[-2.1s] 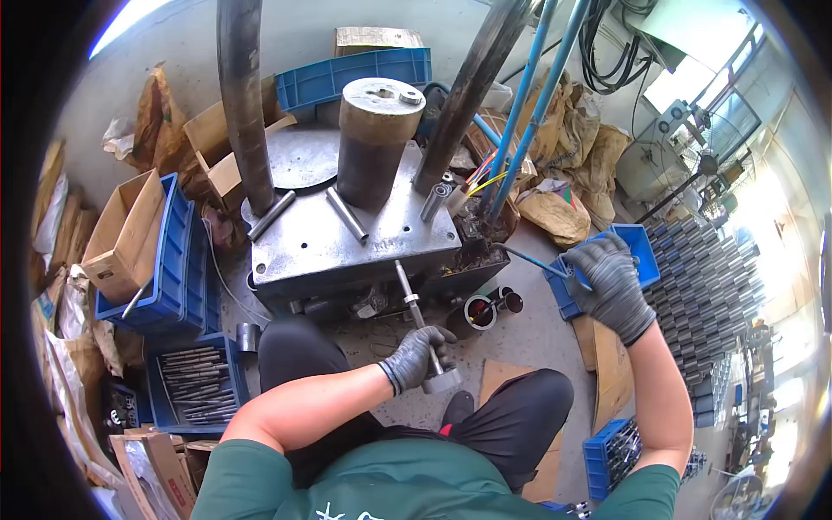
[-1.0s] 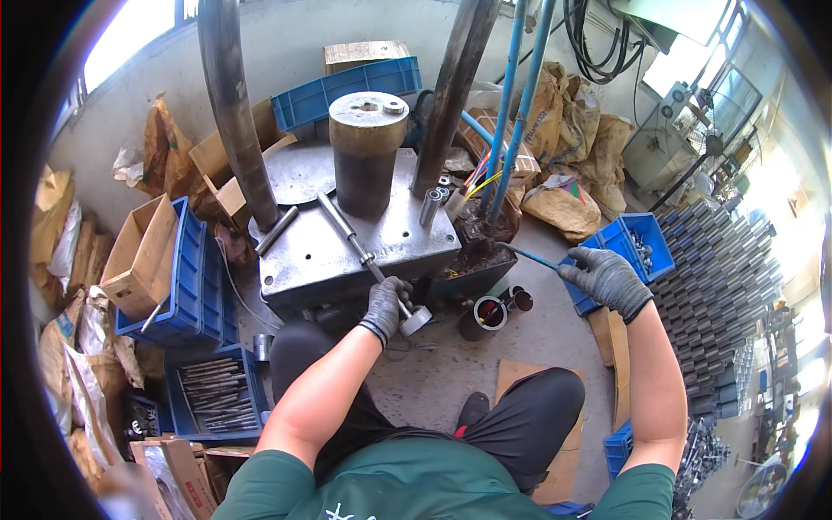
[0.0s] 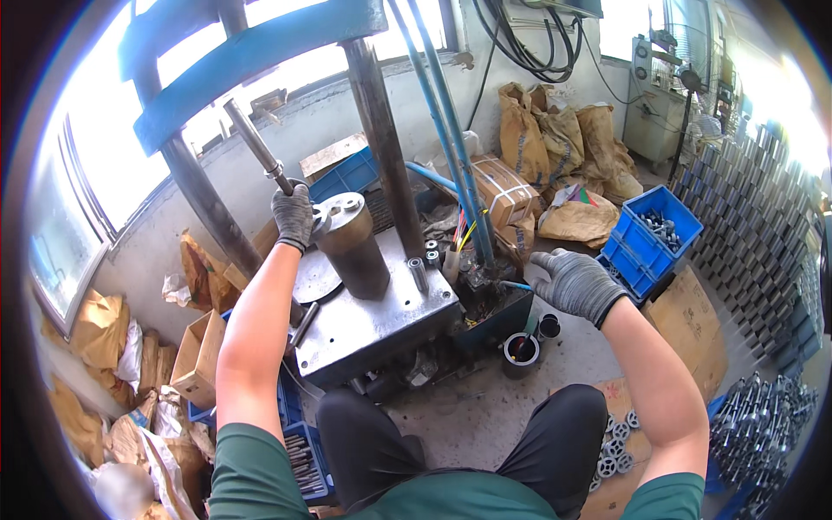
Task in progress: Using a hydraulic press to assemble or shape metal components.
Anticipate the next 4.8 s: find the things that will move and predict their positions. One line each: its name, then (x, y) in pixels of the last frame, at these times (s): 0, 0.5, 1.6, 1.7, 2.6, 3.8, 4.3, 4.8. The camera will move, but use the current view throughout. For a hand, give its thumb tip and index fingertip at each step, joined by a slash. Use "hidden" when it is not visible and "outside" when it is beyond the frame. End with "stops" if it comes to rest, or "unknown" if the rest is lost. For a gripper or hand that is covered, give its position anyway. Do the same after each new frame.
steel shaft with round rotor: (291, 195) (319, 173) (327, 180) (327, 179) (328, 182) stops
steel tube sleeve: (250, 134) (296, 111) (308, 118) (309, 118) (308, 116) (315, 128) stops
blue press lever with ball knob: (526, 287) (527, 286) (532, 315) (532, 314) (532, 314) (530, 244) (534, 315) (531, 307)
left hand: (301, 186)/(306, 188) (329, 169)/(331, 173) stops
right hand: (535, 281)/(539, 260) (537, 283)/(543, 272) (558, 365)/(563, 361) (557, 363)/(564, 359) (555, 357)/(566, 355) (550, 180)/(547, 173) (569, 372)/(567, 366) (568, 352)/(565, 347)

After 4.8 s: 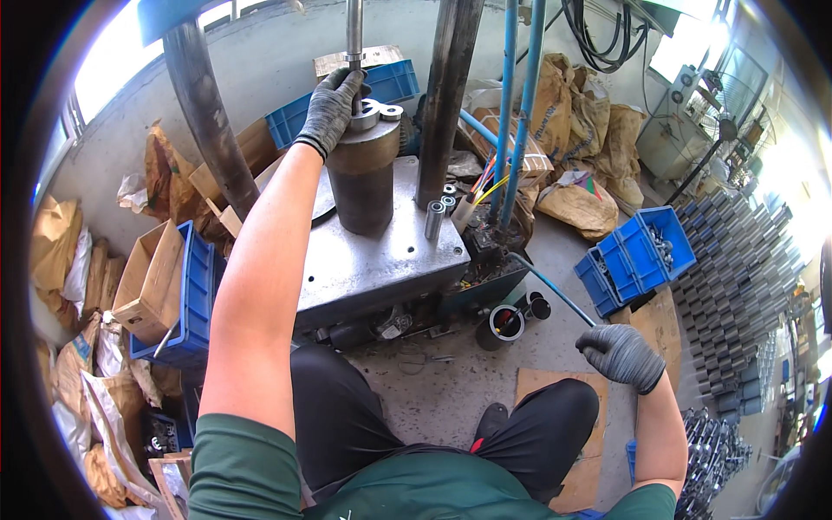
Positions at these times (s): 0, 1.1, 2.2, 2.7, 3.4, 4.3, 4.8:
blue press lever with ball knob: (559, 292) (561, 290) (561, 286) (562, 290) (577, 225) stops
left hand: (360, 74)/(366, 76) (359, 80)/(364, 79) (358, 82)/(363, 80) (360, 82)/(365, 79) (368, 67)/(356, 72) (361, 69)/(358, 71) (345, 67)/(345, 65)
right hand: (587, 350)/(583, 344) (588, 348)/(581, 339) (590, 340)/(581, 328) (590, 346)/(578, 337) (596, 161)/(620, 169) (608, 153)/(615, 156) (609, 164)/(620, 170)

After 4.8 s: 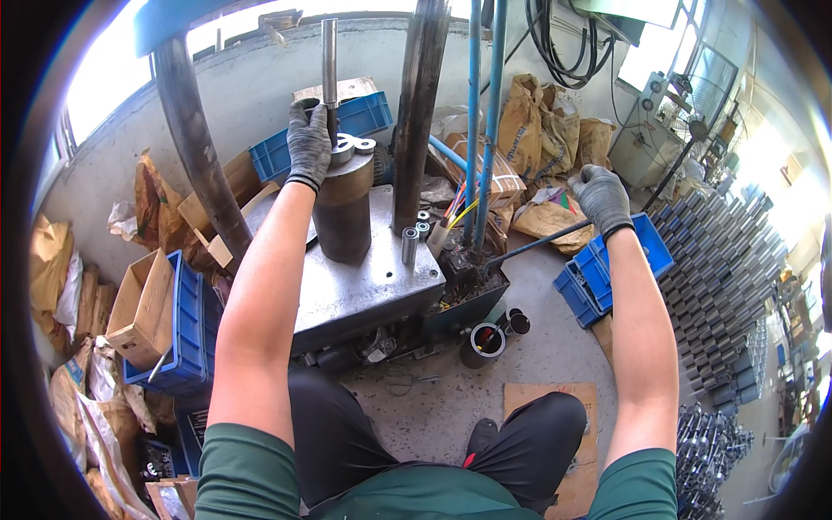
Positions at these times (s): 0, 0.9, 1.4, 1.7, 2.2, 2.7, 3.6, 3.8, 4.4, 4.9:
steel shaft with round rotor: (334, 134) (343, 139) (344, 139) (342, 139) (336, 136) (318, 124) (340, 114) (346, 111) (348, 109) (357, 107)
steel tube sleeve: (329, 61) (338, 59) (340, 59) (340, 57) (332, 60) (231, 100) (282, 37) (283, 40) (308, 22) (363, 15)
blue press lever with ball knob: (543, 240) (532, 286) (532, 286) (532, 286) (532, 286) (532, 286) (547, 284) (557, 283) (552, 230) (552, 244)
small metal bearing: hidden hidden (420, 220) (397, 188) hidden hidden hidden hidden hidden hidden
left hand: (322, 104)/(321, 102) (341, 95)/(345, 110) (345, 98)/(341, 113) (343, 97)/(342, 113) (335, 96)/(339, 115) (262, 104)/(288, 109) (311, 62)/(319, 81) (318, 61)/(330, 84) (332, 53)/(334, 75) (360, 47)/(360, 69)
right hand: (572, 179)/(583, 184) (450, 259)/(443, 247) (415, 247)/(416, 236) (394, 197)/(399, 188) (358, 150)/(358, 139) (349, 152)/(361, 135) (569, 310)/(581, 305) (574, 304)/(581, 301) (537, 151)/(570, 135) (562, 194)/(564, 196)

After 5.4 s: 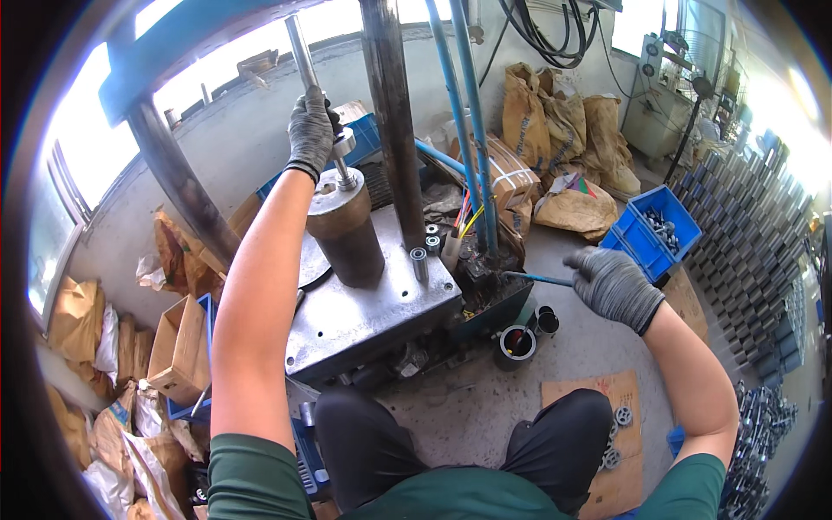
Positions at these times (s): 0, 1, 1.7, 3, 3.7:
blue press lever with ball knob: (549, 279) (543, 307) stops
right hand: (579, 269)/(574, 258) (580, 362)/(573, 356) (582, 364)/(577, 359) (581, 352)/(571, 347) (579, 354)/(575, 348)

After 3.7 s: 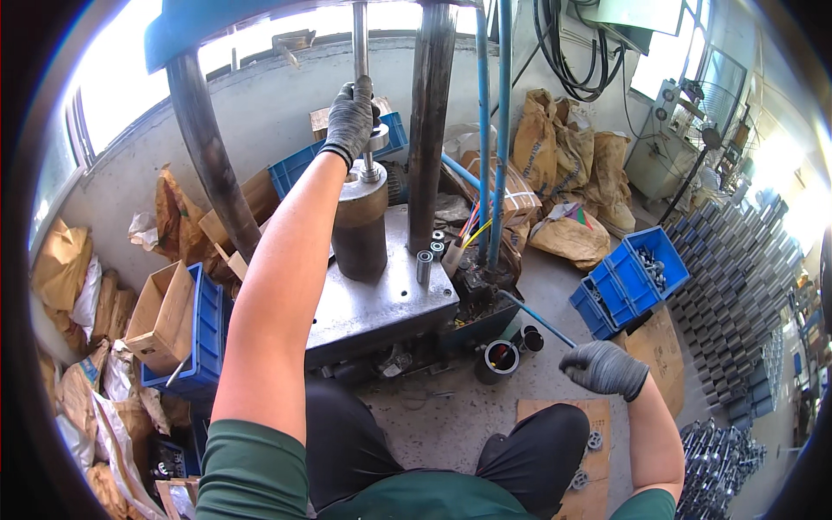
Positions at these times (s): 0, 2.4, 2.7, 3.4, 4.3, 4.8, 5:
steel shaft with round rotor: (370, 134) hidden (375, 309) (433, 384) (479, 361) (661, 473) outside
blue press lever with ball knob: (542, 320) (568, 273) (559, 299) (553, 307) stops
right hand: (569, 371)/(564, 366) (577, 196)/(591, 212) (584, 250)/(589, 255) (455, 345)/(456, 338) (524, 375)/(501, 383) (664, 495)/(651, 476) outside

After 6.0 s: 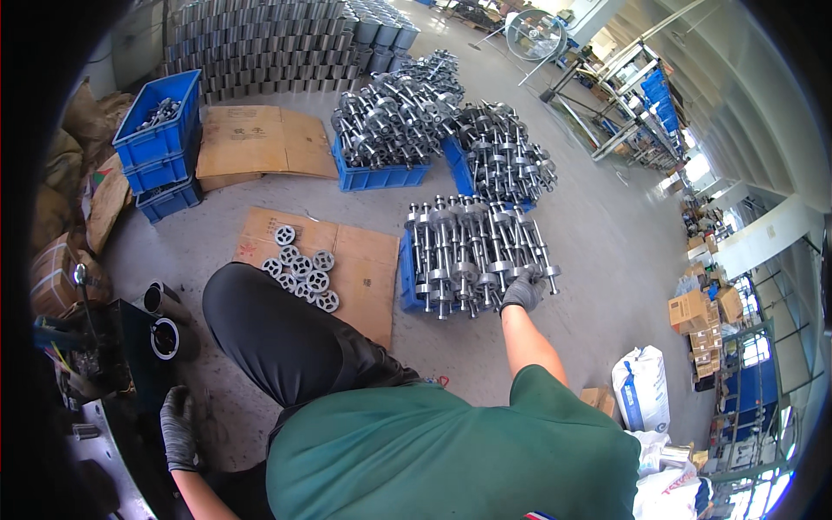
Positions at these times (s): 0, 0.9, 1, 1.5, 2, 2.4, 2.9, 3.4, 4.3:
bare steel shaft: hidden hidden hidden hidden hidden hidden outside outside (125, 489)
left hand: (189, 403)/(185, 391) (182, 411)/(171, 403) (174, 413)/(165, 407) unknown
right hand: (530, 265)/(538, 275) (281, 185)/(268, 176) (194, 221)/(175, 229) (153, 370)/(150, 371) (164, 335)/(165, 337) (164, 308)/(167, 308) (162, 305)/(165, 304) (158, 348)/(160, 349) (96, 420)/(81, 408)

